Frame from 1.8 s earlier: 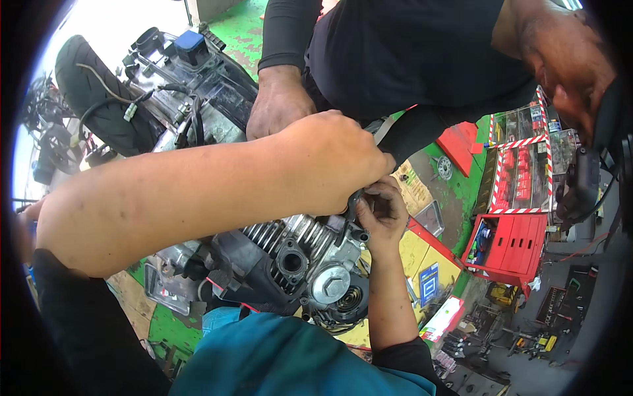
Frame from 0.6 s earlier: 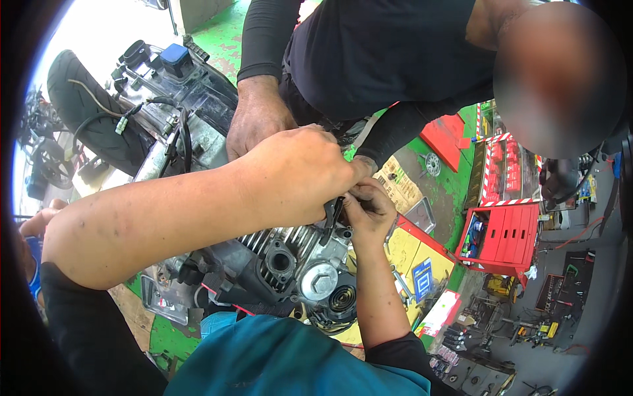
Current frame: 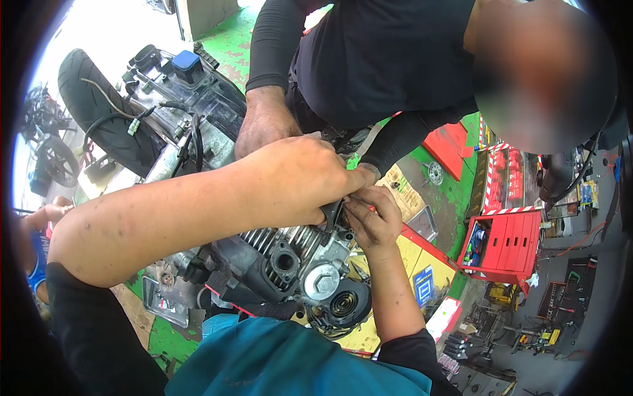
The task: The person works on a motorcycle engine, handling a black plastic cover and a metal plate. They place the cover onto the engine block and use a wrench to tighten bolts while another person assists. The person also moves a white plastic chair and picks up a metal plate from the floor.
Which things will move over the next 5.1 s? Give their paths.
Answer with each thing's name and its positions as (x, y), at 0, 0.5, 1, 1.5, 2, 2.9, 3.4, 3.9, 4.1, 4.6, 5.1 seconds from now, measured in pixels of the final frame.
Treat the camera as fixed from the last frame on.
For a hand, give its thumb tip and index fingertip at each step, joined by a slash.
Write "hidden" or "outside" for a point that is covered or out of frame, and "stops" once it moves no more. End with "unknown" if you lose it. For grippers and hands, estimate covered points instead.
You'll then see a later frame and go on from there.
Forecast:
black plastic engine cover: (331, 216) (328, 211) (325, 210) (323, 209) (320, 201) (323, 196) (317, 196) (317, 195) (317, 196) (318, 185) (322, 182)
left hand: (310, 208)/(349, 180) (312, 239)/(337, 190) (303, 239)/(340, 191) (309, 240)/(342, 191) (309, 233)/(340, 186) (303, 234)/(334, 179) (295, 236)/(327, 182) (298, 236)/(328, 183) (298, 236)/(333, 184) (303, 224)/(321, 208) (306, 217)/(320, 204)
right hand: (344, 207)/(348, 201) (339, 203)/(344, 199) (337, 211)/(341, 204) (341, 210)/(339, 202) (330, 207)/(342, 192) (323, 205)/(337, 172) (322, 203)/(331, 180) (328, 192)/(328, 185) (327, 197)/(329, 189) (332, 191)/(333, 184) (332, 194)/(333, 178)

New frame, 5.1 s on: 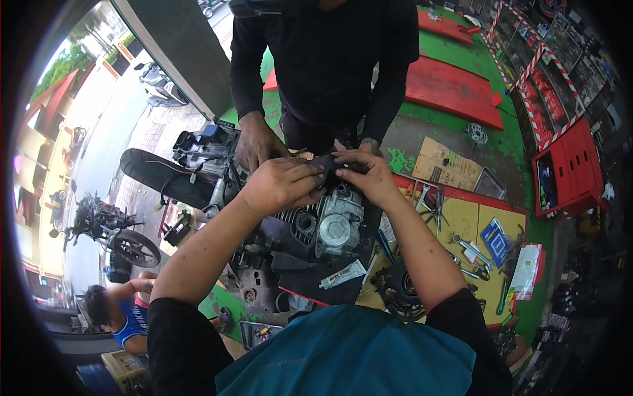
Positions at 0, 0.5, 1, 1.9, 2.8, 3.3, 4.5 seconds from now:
black plastic engine cover: (322, 165) (327, 169) (318, 176) (315, 186) (314, 178) (313, 180) (309, 189)
left hand: (318, 192)/(319, 177) (302, 200)/(312, 168) (258, 261)/(246, 237) (316, 225)/(313, 218) (314, 215)/(307, 213) (310, 220)/(306, 218) (303, 229)/(298, 227)
right hand: (338, 173)/(336, 162) (348, 163)/(345, 156) (360, 163)/(348, 159) (354, 167)/(342, 162) (331, 175)/(323, 166) (338, 179)/(329, 170) (357, 189)/(336, 190)

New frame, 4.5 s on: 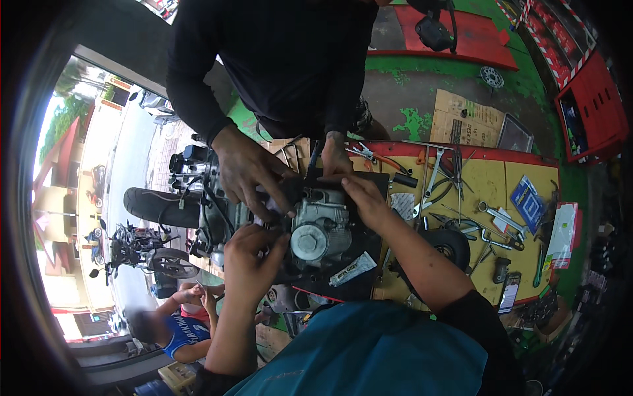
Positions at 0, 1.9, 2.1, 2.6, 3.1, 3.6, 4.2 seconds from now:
black plastic engine cover: (295, 188) (287, 204) (284, 202) (277, 199) (278, 191) (293, 186) (288, 176)
left hand: (282, 241)/(278, 239) (272, 254)/(256, 258) (271, 252)/(258, 254) (255, 248)/(240, 251) (266, 249)/(257, 246) (275, 242)/(275, 233) (282, 218)/(279, 211)
right hand: (344, 180)/(325, 183) (348, 203)/(342, 192) (353, 214)/(341, 201) (377, 240)/(366, 223) (328, 201)/(315, 188) (334, 177)/(324, 171) (335, 178)/(331, 155)

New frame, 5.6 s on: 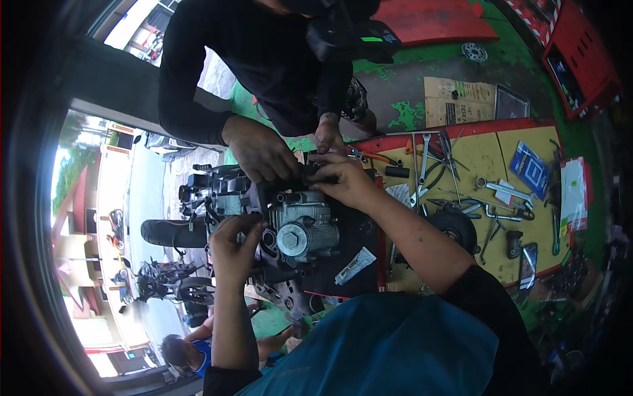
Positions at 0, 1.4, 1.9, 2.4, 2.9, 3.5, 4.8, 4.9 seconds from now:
black plastic engine cover: (284, 184) (305, 181) (307, 181) (308, 180) (307, 181) (301, 185) (288, 187) (287, 188)
left hand: (261, 226)/(255, 220) (304, 174)/(303, 163) (299, 181)/(298, 171) (300, 177)/(298, 169) (300, 179)/(295, 169) (303, 181)/(300, 170) (307, 182)/(314, 166) (303, 183)/(305, 168)

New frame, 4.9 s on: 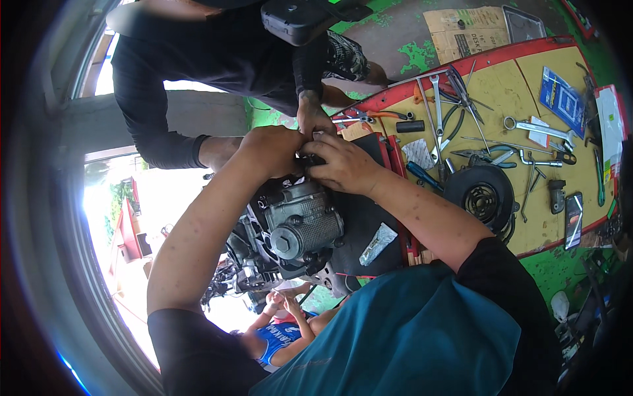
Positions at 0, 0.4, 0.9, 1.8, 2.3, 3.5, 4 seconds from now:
black plastic engine cover: (287, 178) (297, 177) (297, 178) (279, 190) (280, 185) (301, 363) (298, 378)
left hand: (297, 172)/(298, 154) (288, 177)/(285, 159) (287, 172)/(285, 163) (292, 168)/(300, 161) (267, 163)/(274, 152) (237, 329)/(233, 310) (250, 344)/(235, 331)
right hand: (319, 181)/(313, 174) (315, 179)/(314, 172) (314, 178)/(314, 169) (323, 167)/(316, 160) (302, 159)/(286, 136) (212, 343)/(226, 313) (206, 372)/(213, 341)

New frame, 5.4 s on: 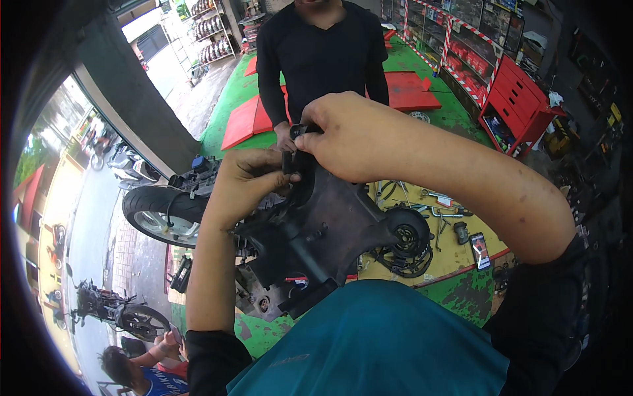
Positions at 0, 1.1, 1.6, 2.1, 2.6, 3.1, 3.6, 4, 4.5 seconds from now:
black plastic engine cover: (316, 228) (312, 225) (307, 221) (313, 222) (309, 231) (309, 233) (308, 223) (308, 217) (302, 217)
left hand: (292, 178)/(295, 169) (285, 179)/(289, 173) (283, 162)/(282, 152) (287, 160)/(290, 150) (276, 161)/(276, 159) (282, 167)/(284, 158) (277, 160)/(277, 152) (283, 159)/(280, 153) (285, 160)/(279, 152)
right hand: (302, 142)/(321, 143) (300, 150)/(307, 153) (296, 136)/(306, 146) (301, 136)/(313, 149) (293, 142)/(301, 150) (295, 143)/(307, 150) (293, 140)/(296, 141) stops

